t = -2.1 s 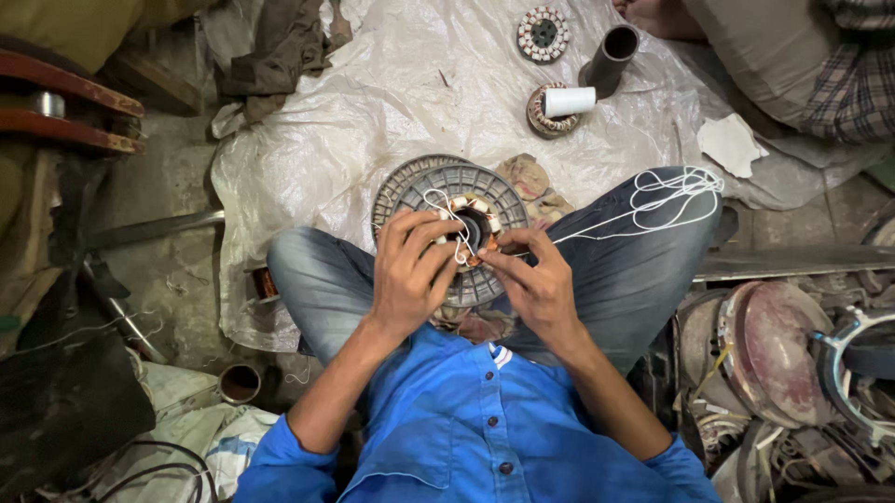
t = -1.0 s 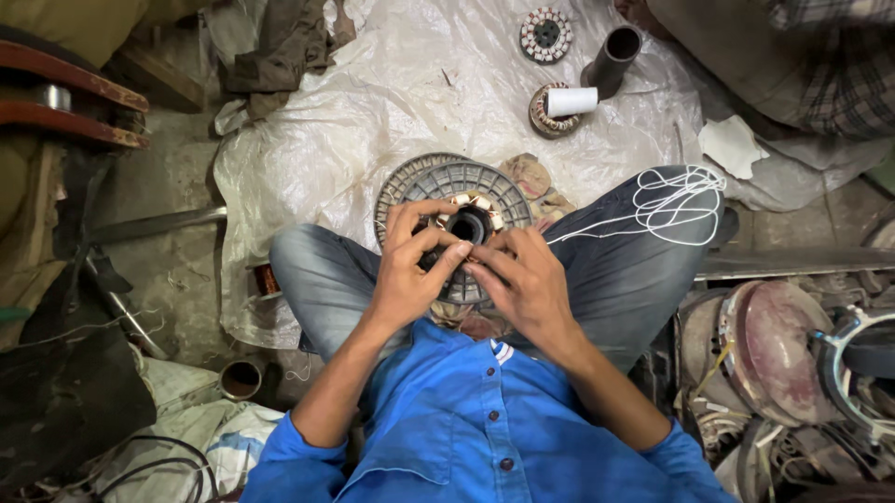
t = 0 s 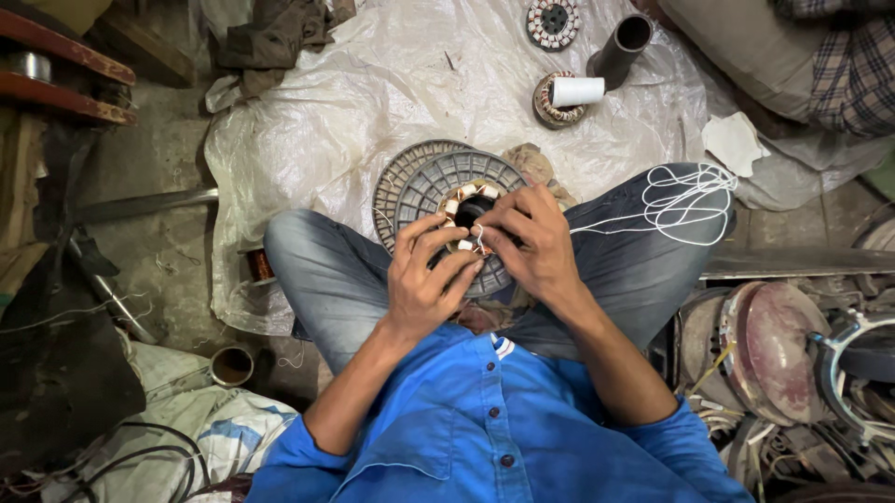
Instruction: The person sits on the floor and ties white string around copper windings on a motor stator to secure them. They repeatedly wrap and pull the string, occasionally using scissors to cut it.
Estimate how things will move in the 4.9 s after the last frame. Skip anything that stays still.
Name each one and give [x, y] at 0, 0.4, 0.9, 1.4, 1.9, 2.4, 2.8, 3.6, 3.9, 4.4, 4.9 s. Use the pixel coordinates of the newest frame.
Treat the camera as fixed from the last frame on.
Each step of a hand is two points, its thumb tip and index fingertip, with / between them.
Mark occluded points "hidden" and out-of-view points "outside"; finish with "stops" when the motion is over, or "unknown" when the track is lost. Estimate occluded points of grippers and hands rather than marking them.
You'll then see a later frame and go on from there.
white string: [622, 219] [622, 221] [621, 225] [617, 279] [627, 288] [623, 283] [617, 286] [614, 279] [561, 277] [634, 242] [591, 255]
left hand: [478, 263]/[472, 256] [481, 265]/[477, 249] [485, 267]/[478, 245] [482, 267]/[476, 243] [485, 265]/[477, 241] [475, 264]/[473, 247] [468, 261]/[469, 237] [476, 318]/[488, 302] [482, 344]/[497, 334] [487, 310]/[488, 287] [473, 297]/[472, 279]
right hand: [482, 233]/[483, 219] [479, 236]/[481, 224] [506, 230]/[513, 214] [537, 411]/[531, 402] [493, 274]/[497, 264] [458, 363]/[469, 348] [482, 331]/[476, 333] [499, 346]/[520, 313] [570, 247]/[582, 227] [546, 273]/[543, 255] [553, 280]/[567, 235]

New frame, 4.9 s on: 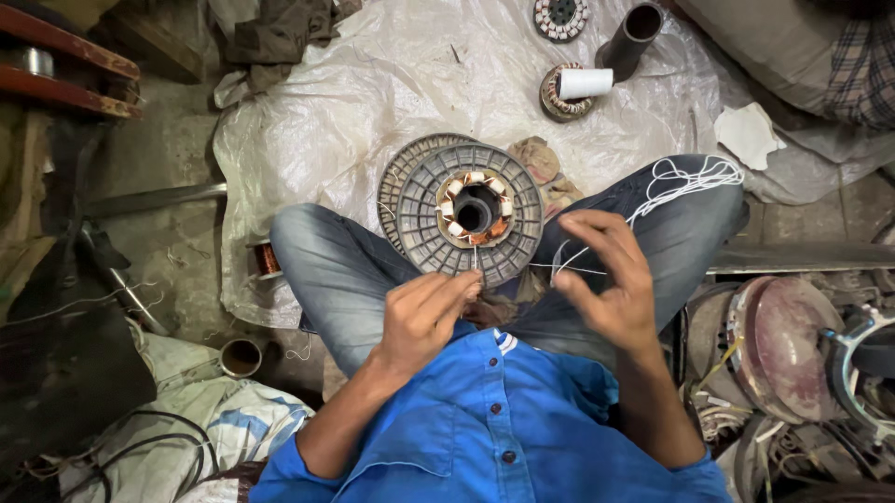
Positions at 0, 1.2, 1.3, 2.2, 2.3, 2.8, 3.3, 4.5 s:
white string: [594, 249] [613, 221] [612, 221] [596, 257] [584, 288] [590, 261] [565, 245] [518, 250]
left hand: [475, 291]/[475, 273] [486, 267]/[477, 266] [479, 271]/[470, 270] [495, 304]/[498, 277] [501, 311]/[505, 276] [487, 364]/[479, 280] [422, 365]/[488, 321] [433, 369]/[499, 347]
right hand: [556, 274]/[570, 228] [510, 214]/[512, 211] [507, 214]/[509, 209] [476, 371]/[467, 344] [469, 414]/[437, 393] [507, 309]/[497, 286] [763, 163]/[812, 137] [524, 262]/[533, 241]

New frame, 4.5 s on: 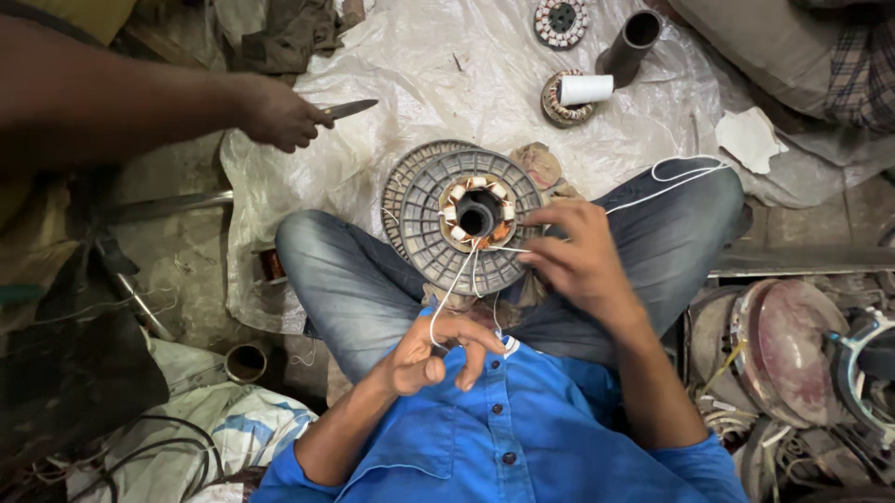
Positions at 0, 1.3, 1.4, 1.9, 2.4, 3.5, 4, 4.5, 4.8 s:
white string: [515, 250] [516, 249] [528, 240] [497, 248] [503, 240] [521, 231] [478, 214] [475, 209] [471, 216]
left hand: [431, 369]/[497, 347] [430, 365]/[491, 342] [423, 364]/[487, 340] [426, 364]/[489, 339] [418, 322]/[482, 336] [461, 257]/[462, 222] [474, 249]/[459, 222] stops
right hand: [521, 262]/[530, 242] [520, 256]/[526, 241] [566, 237]/[572, 233] [503, 267]/[514, 244] [582, 233]/[576, 234] [486, 276]/[494, 269] [472, 234]/[479, 226] stops

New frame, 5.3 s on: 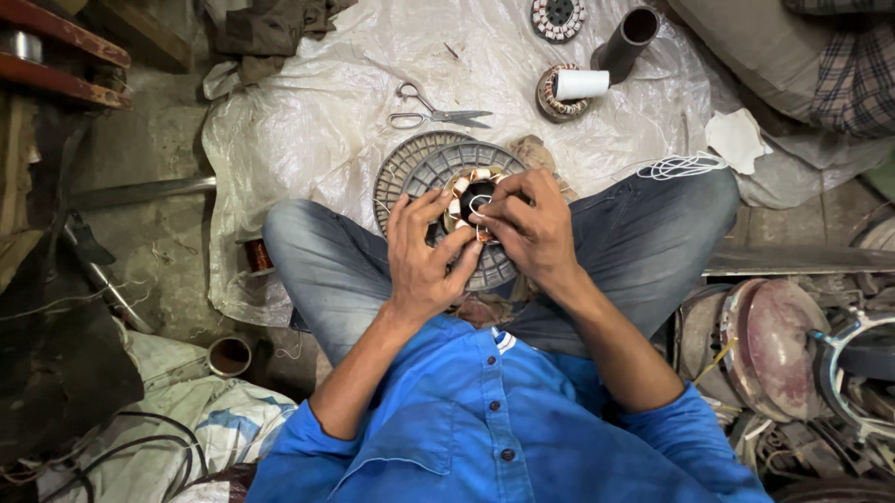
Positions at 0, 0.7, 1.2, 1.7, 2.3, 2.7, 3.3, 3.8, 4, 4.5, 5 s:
white string: [474, 207] [474, 205] [476, 206] [510, 231] [599, 212] [597, 237] [605, 219] [605, 232] [598, 226] [594, 228] [574, 243]
left hand: [477, 245]/[471, 228] [472, 251]/[481, 230] [477, 247]/[473, 232] [478, 246]/[472, 227] [479, 245]/[473, 225] [477, 245]/[471, 224] [475, 244]/[481, 226] [476, 255]/[484, 234] [474, 249]/[482, 229] [482, 278]/[485, 263] [488, 304]/[486, 291]
right hand: [478, 221]/[489, 210] [478, 220]/[489, 207] [477, 219]/[485, 206] [512, 259]/[521, 216] [689, 182]/[717, 166] [484, 325]/[488, 313] [472, 273]/[475, 258] [482, 302]/[480, 299] [473, 299]/[469, 298] [478, 313]/[491, 298] [574, 243]/[569, 231]

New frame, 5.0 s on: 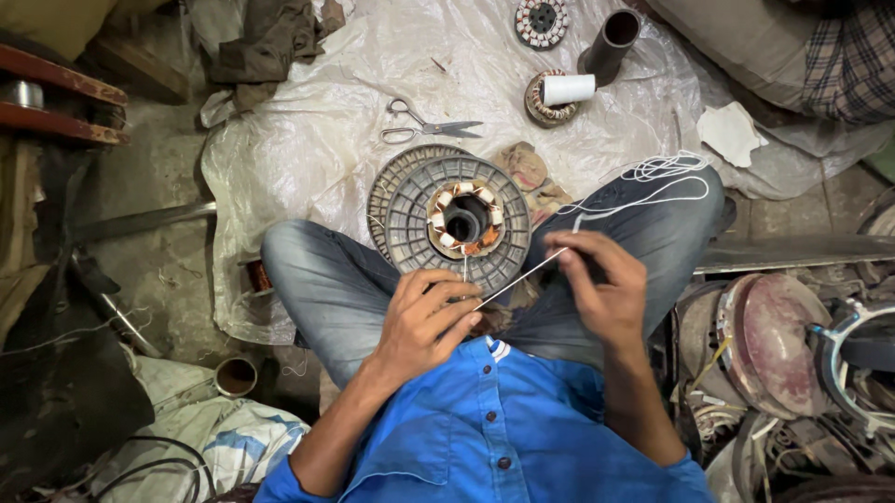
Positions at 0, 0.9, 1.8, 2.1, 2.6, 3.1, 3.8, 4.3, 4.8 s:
white string: [559, 251] [550, 221] [556, 244] [556, 247] [557, 232] [549, 234] [521, 244] [507, 237] [513, 236]
left hand: [478, 316]/[476, 304] [428, 322]/[404, 272] [461, 307]/[456, 302] [457, 317]/[441, 264] [423, 284]/[418, 261] [450, 303]/[446, 304] [451, 289]/[447, 263] [451, 298]/[444, 252] [449, 300]/[439, 254]
right hand: [560, 251]/[554, 240] [553, 282]/[549, 219] [500, 331]/[488, 250] [458, 359]/[451, 283] [507, 336]/[509, 249] [512, 335]/[505, 246] [470, 351]/[458, 276] [458, 372]/[447, 282] [459, 367]/[447, 286]

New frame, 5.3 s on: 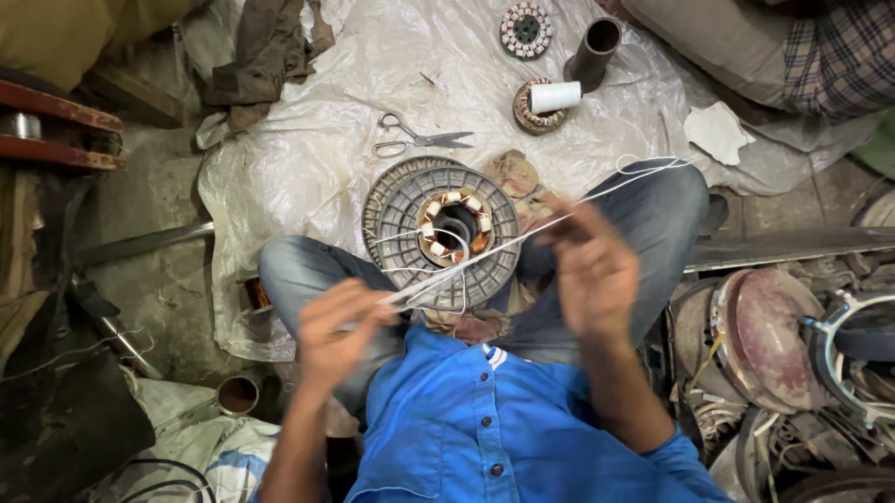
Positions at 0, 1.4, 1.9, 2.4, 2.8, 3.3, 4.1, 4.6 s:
white string: [482, 257] [413, 262] [425, 263] [418, 269] [429, 281] [419, 285] [406, 284] [405, 293]
left hand: [383, 308]/[385, 295] [404, 308]/[381, 275] [443, 317]/[445, 302] [484, 323]/[478, 285] [483, 347]/[473, 333] [447, 315]/[444, 300] [464, 322]/[465, 309] [462, 315]/[462, 303]
right hand: [595, 242]/[579, 238] [519, 292]/[495, 268] [579, 232]/[571, 217] [515, 300]/[500, 282] [569, 232]/[577, 207] [498, 281]/[482, 268] [482, 325]/[465, 301] [487, 293]/[488, 282]

